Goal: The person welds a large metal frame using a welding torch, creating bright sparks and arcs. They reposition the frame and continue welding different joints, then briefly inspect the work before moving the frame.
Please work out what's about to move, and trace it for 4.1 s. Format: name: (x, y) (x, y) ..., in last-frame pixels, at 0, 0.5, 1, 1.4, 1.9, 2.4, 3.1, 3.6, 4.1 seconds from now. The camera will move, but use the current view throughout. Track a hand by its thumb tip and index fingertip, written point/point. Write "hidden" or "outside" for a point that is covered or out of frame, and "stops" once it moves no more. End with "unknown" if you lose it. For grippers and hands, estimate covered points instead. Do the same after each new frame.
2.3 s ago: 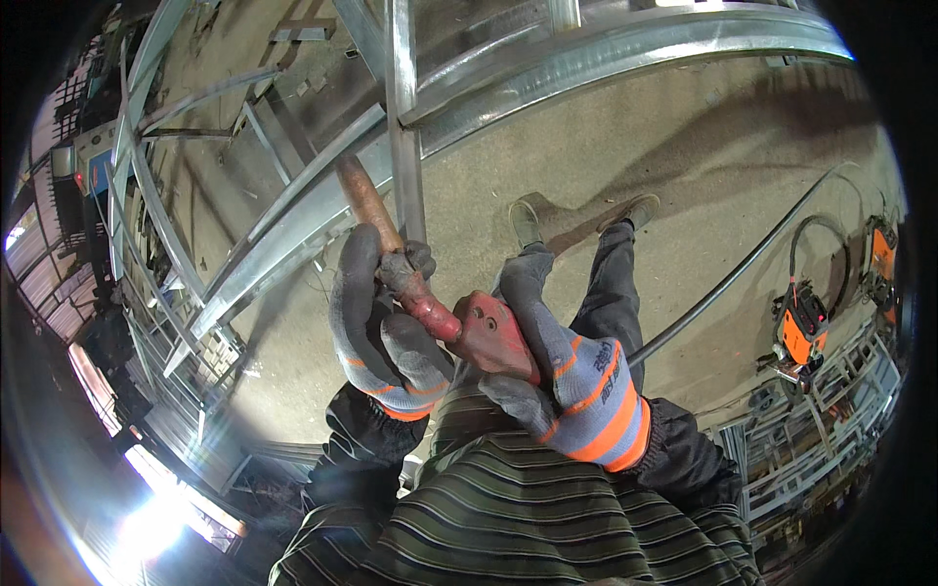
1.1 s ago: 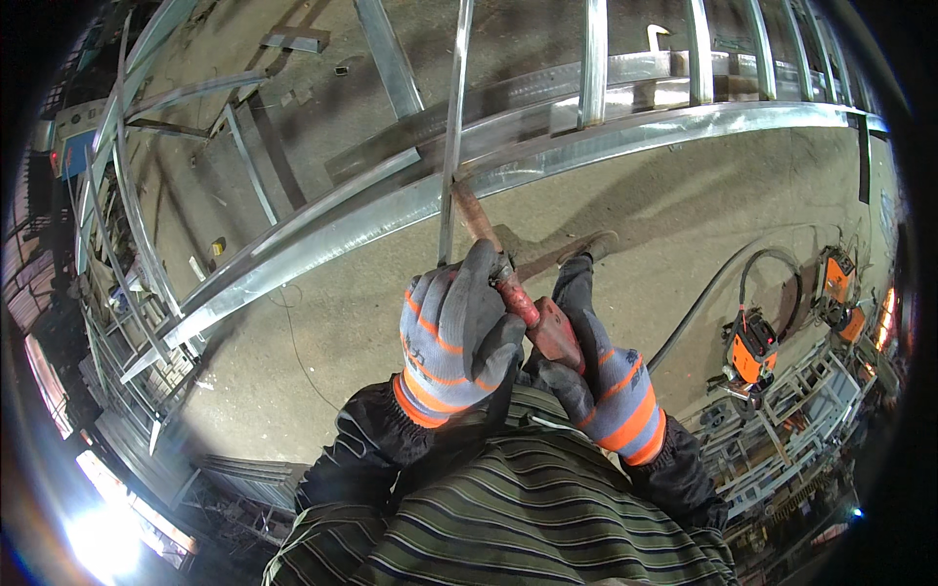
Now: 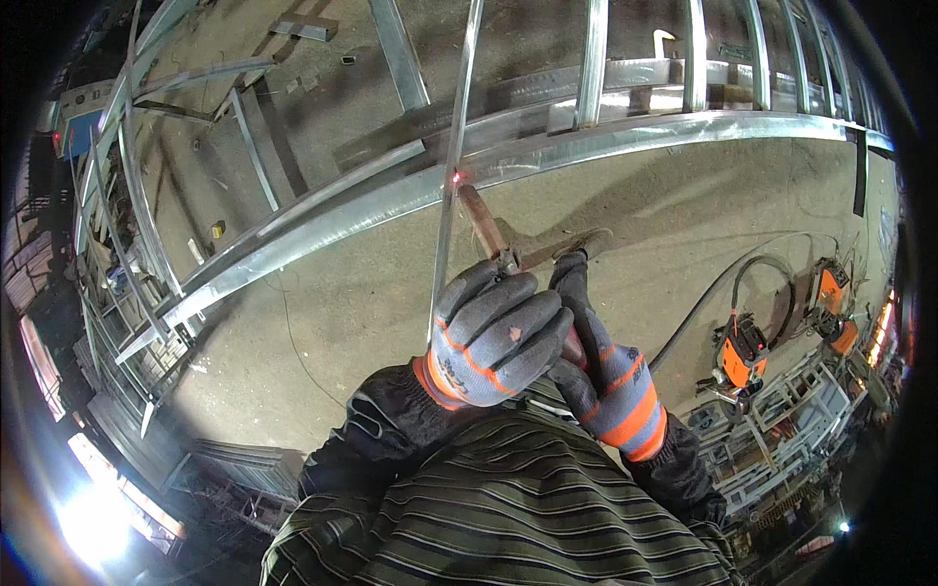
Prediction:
red welding torch with black cable: (557, 325) (554, 314) (551, 302) (557, 268) (559, 229) (819, 206) hidden hidden (856, 442)
left hand: (545, 343)/(565, 324) (540, 321)/(556, 302) (547, 326)/(553, 291) (544, 425)/(556, 406) (545, 404)/(562, 391) (704, 276)/(727, 254) unknown
right hand: (554, 372)/(570, 304) (545, 359)/(562, 300) (548, 354)/(563, 304) (565, 325)/(582, 292) (565, 286)/(573, 263) (826, 285)/(834, 237) unknown

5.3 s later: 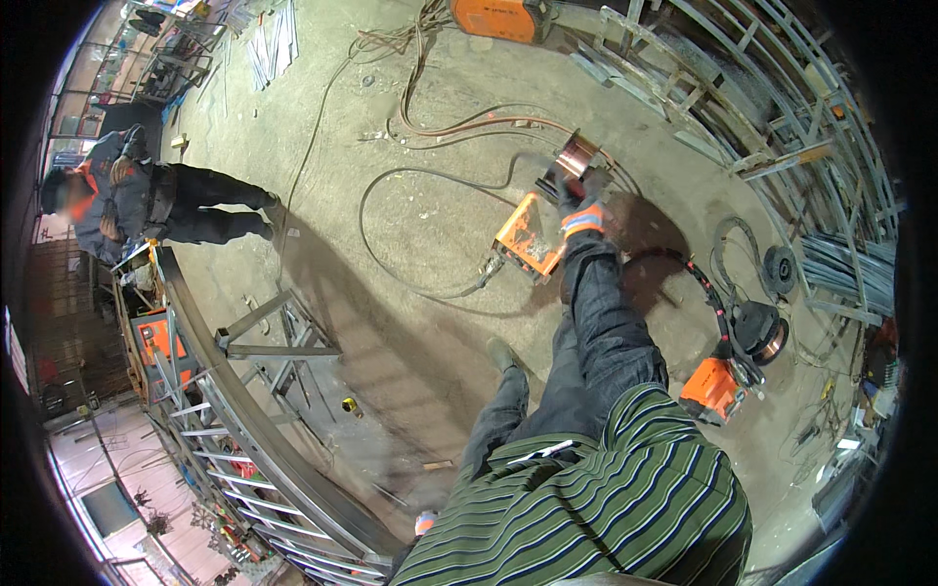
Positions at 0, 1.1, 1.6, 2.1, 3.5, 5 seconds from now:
red welding torch with black cable: (557, 188) (580, 217) hidden hidden hidden hidden
large steel railing frame with crossbars: (213, 461) (213, 461) (213, 461) (213, 461) (213, 461) outside
left hand: (446, 509)/(439, 511) (505, 497)/(500, 501) (561, 471)/(556, 471) (633, 471)/(629, 471) (726, 570)/(725, 569) outside
right hand: (585, 182)/(576, 178) (578, 300)/(576, 298) (531, 299)/(523, 298) (503, 418)/(505, 406) outside outside

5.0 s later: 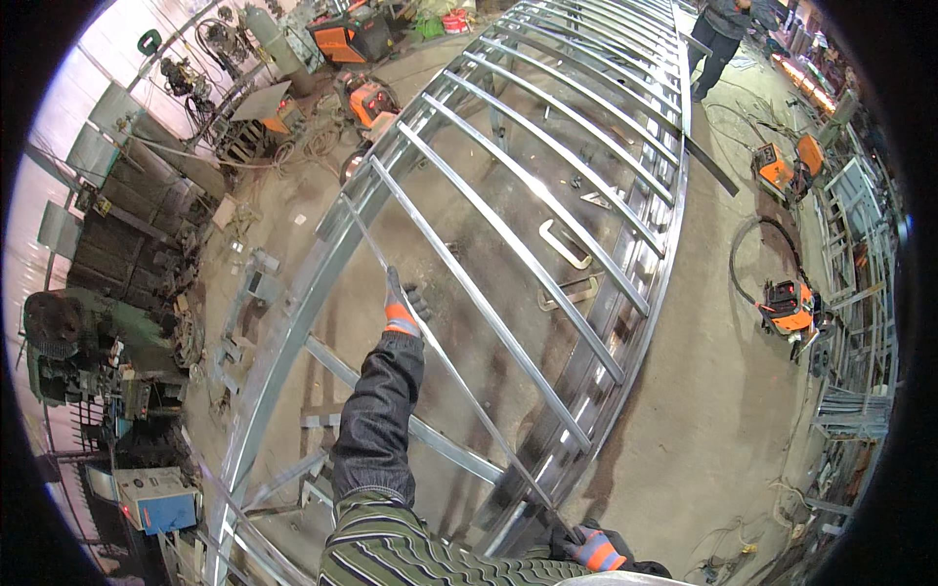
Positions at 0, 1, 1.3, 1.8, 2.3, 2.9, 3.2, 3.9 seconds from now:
large steel railing frame with crossbars: (564, 117) (681, 177) (686, 207) (696, 177) (743, 150) (767, 139) (771, 138) (775, 150)
left hand: (386, 265)/(409, 285) (506, 279)/(510, 297) (562, 321)/(557, 341) (603, 426)/(587, 401) (612, 422)/(598, 408) (635, 413)/(614, 394) (633, 405)/(617, 384) (621, 408)/(614, 397)
right hand: (558, 544)/(565, 540) (707, 539)/(711, 537) (729, 522)/(733, 519) (707, 543)/(712, 536) (696, 550)/(700, 545) (694, 585)/outside (562, 564)/(564, 555) (546, 533)/(542, 531)

